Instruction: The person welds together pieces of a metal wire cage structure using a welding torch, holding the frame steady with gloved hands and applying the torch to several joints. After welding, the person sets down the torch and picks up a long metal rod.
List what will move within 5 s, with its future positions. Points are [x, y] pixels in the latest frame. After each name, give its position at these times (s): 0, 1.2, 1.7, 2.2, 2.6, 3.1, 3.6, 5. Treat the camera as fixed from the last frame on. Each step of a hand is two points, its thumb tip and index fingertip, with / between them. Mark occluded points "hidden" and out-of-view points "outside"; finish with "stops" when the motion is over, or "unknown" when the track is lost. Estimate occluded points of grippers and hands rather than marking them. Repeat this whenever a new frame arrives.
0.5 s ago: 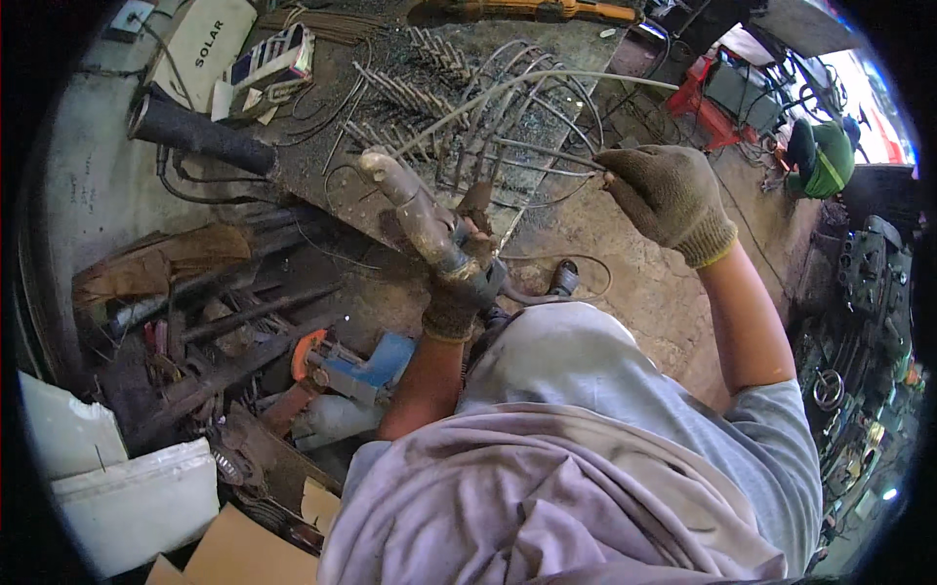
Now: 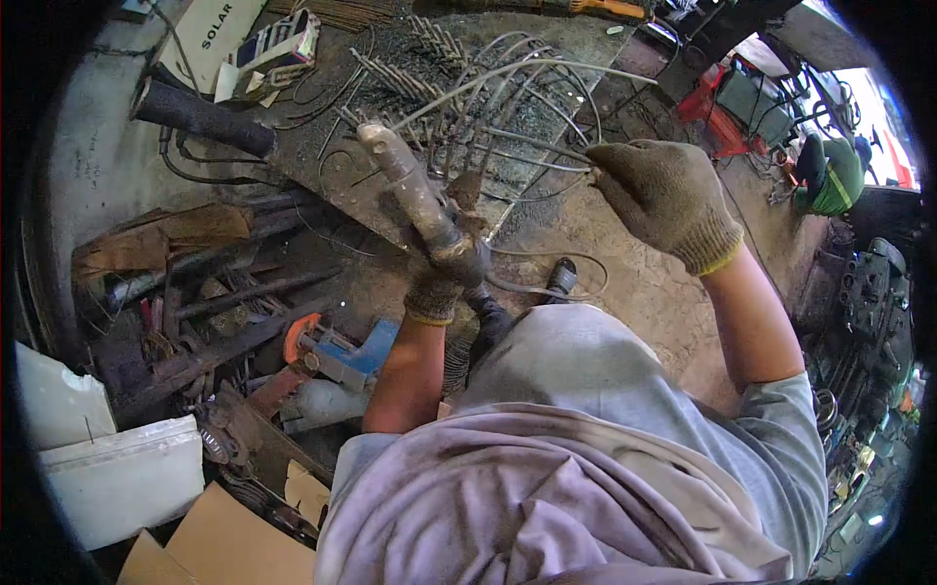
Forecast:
welding electrode holder with long rod: [422, 208] [441, 205] [442, 205] [438, 208] [450, 200] [431, 214] [285, 312] [297, 329]
left hand: [463, 234]/[457, 218] [440, 228]/[465, 204] [462, 224]/[470, 215] [476, 231]/[466, 207] [481, 227]/[478, 214] [486, 247]/[466, 217] [340, 325]/[347, 298] [340, 329]/[331, 305]
right hand: [600, 177]/[596, 156] [600, 196]/[595, 173] [599, 196]/[595, 173] [599, 192]/[594, 170] [601, 190]/[597, 169] [599, 193]/[597, 170] [604, 195]/[600, 172] [607, 193]/[602, 170]

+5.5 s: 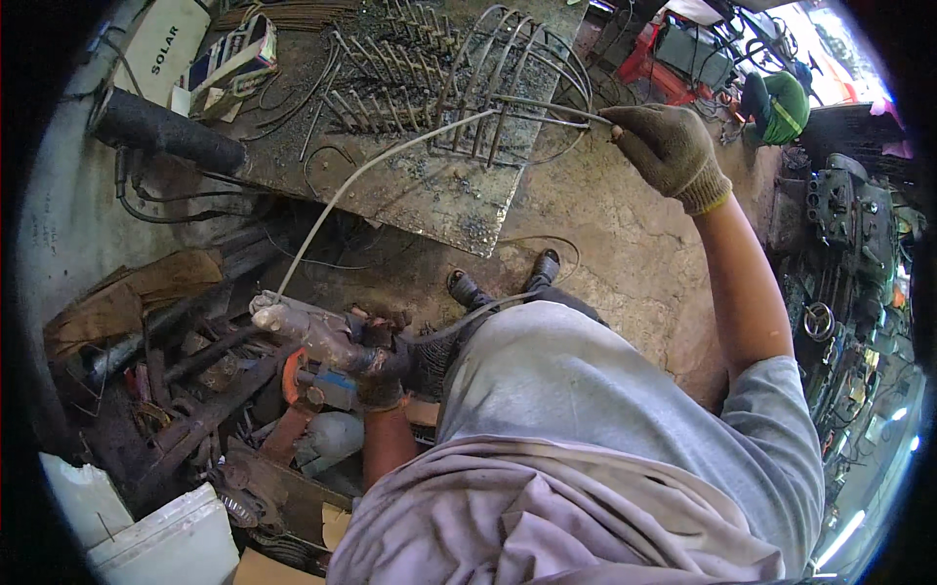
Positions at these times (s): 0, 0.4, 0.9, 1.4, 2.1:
welding electrode holder with long rod: [322, 338] [331, 331] [332, 328] [337, 328] [375, 334]
left hand: [389, 327]/[376, 309] [375, 333]/[365, 313] [385, 322]/[369, 307] [390, 321]/[368, 302] [410, 320]/[384, 315]

